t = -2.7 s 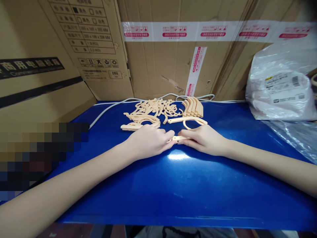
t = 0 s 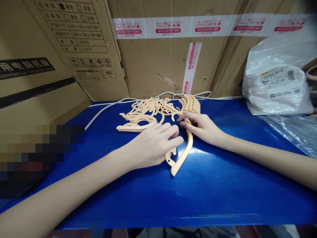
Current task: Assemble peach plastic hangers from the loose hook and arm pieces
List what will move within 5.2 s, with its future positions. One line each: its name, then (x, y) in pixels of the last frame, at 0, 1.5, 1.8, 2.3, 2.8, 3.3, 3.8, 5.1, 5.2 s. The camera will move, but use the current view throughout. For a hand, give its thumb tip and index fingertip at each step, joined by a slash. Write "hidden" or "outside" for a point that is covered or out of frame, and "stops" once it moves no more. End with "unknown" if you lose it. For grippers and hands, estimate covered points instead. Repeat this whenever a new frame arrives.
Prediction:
peach folding hanger assembly: (186, 147) (182, 148) (184, 149) (185, 149) (184, 143) (185, 138) (182, 143) (186, 151) (186, 151)
left hand: (171, 145)/(174, 144) (171, 149)/(175, 149) (171, 149)/(177, 151) (169, 150)/(176, 152) (183, 162)/(174, 152) (174, 149)/(176, 148) (175, 148)/(178, 147) (177, 143)/(171, 141) (177, 142)/(169, 139)
right hand: (182, 123)/(179, 123) (179, 128)/(177, 127) (179, 128)/(176, 127) (178, 129)/(176, 129) (180, 126)/(178, 123) (184, 123)/(179, 121) (184, 132)/(179, 137) (183, 125)/(180, 126) (181, 129)/(179, 130)

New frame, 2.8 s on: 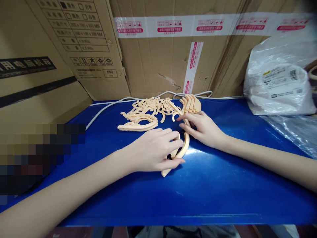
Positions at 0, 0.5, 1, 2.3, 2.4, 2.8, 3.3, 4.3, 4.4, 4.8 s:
peach folding hanger assembly: (185, 143) (186, 138) (183, 142) (187, 150) (187, 150) (181, 153) (168, 148) (166, 144) (166, 144) (170, 146)
left hand: (184, 161)/(175, 152) (175, 148)/(177, 147) (176, 147)/(179, 146) (179, 142)/(172, 141) (178, 142)/(170, 139) (174, 144)/(169, 139) (164, 137)/(165, 136) (160, 134)/(166, 134) (160, 134)/(166, 134) (166, 137)/(168, 136)
right hand: (181, 125)/(179, 123) (185, 123)/(180, 121) (185, 131)/(180, 136) (184, 125)/(182, 126) (183, 128)/(180, 129) (185, 133)/(176, 134) (182, 134)/(176, 134) (181, 135)/(191, 142) (181, 135)/(191, 142) (180, 135)/(186, 140)

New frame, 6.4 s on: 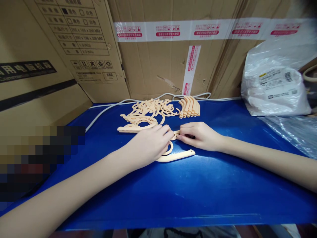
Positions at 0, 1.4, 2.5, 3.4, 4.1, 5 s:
peach folding hanger assembly: (169, 149) (168, 148) (168, 149) (181, 149) (162, 147) (176, 148)
small peach plastic hook piece: hidden (178, 116) (182, 124) (198, 133) (197, 133) (186, 131)
left hand: (168, 143)/(168, 140) (161, 141)/(170, 139) (163, 140)/(169, 141) (187, 156)/(181, 146) (200, 199)/(199, 184) (181, 152)/(176, 152)
right hand: (178, 138)/(185, 142) (179, 126)/(171, 116) (189, 129)/(180, 125) (193, 134)/(200, 131) (195, 135)/(202, 131) (190, 136)/(190, 136)

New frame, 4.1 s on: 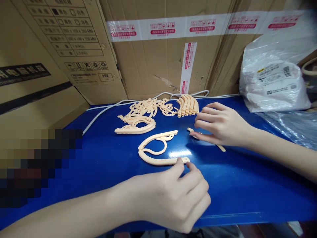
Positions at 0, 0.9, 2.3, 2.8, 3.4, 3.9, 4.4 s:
peach folding hanger assembly: (158, 148) (173, 148) (177, 139) (178, 137) (179, 137) stops
small peach plastic hook piece: (195, 133) (183, 130) (190, 129) (192, 131) (193, 133) (190, 136) (191, 137)
left hand: (198, 201)/(197, 185) (178, 153)/(174, 152) (180, 143)/(172, 146) (178, 140)/(170, 144) (179, 143)/(181, 144) (180, 145)/(182, 144) (180, 146)/(182, 146)
right hand: (192, 135)/(200, 130) (188, 136)/(188, 136) (190, 131)/(184, 128) (192, 135)/(184, 131) (187, 143)/(184, 136) (187, 142)/(182, 139) (188, 142)/(185, 138)

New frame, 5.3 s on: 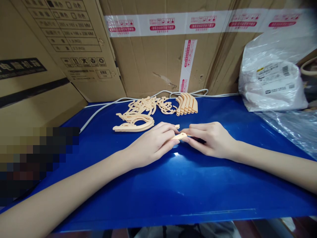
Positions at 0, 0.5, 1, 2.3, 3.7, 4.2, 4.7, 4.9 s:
right hand: (185, 140)/(183, 139) (186, 142)/(182, 139) (185, 142)/(181, 138) (183, 143)/(192, 145) stops

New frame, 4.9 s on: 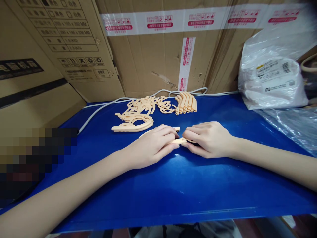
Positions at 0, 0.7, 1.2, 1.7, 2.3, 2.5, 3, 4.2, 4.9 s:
peach folding hanger assembly: (177, 141) (176, 140) (175, 140) (175, 140) (175, 141) (175, 140) (171, 149) (176, 139) (177, 136)
small peach plastic hook piece: (190, 140) (189, 140) (189, 140) (189, 140) (189, 140) (189, 139) (199, 145) (185, 132) (189, 131)
left hand: (178, 146)/(181, 147) (177, 146)/(178, 146) (176, 145)/(176, 146) (176, 146)/(176, 146) (175, 146)/(176, 146) (176, 145)/(175, 145) (174, 140)/(173, 146) (179, 143)/(170, 148) (178, 141)/(169, 146)
right hand: (184, 144)/(189, 143) (183, 145)/(188, 144) (183, 144)/(187, 144) (183, 144)/(188, 144) (182, 145)/(187, 144) (182, 144)/(187, 144) (187, 149)/(202, 149) (183, 135)/(183, 136) (180, 139)/(184, 135)

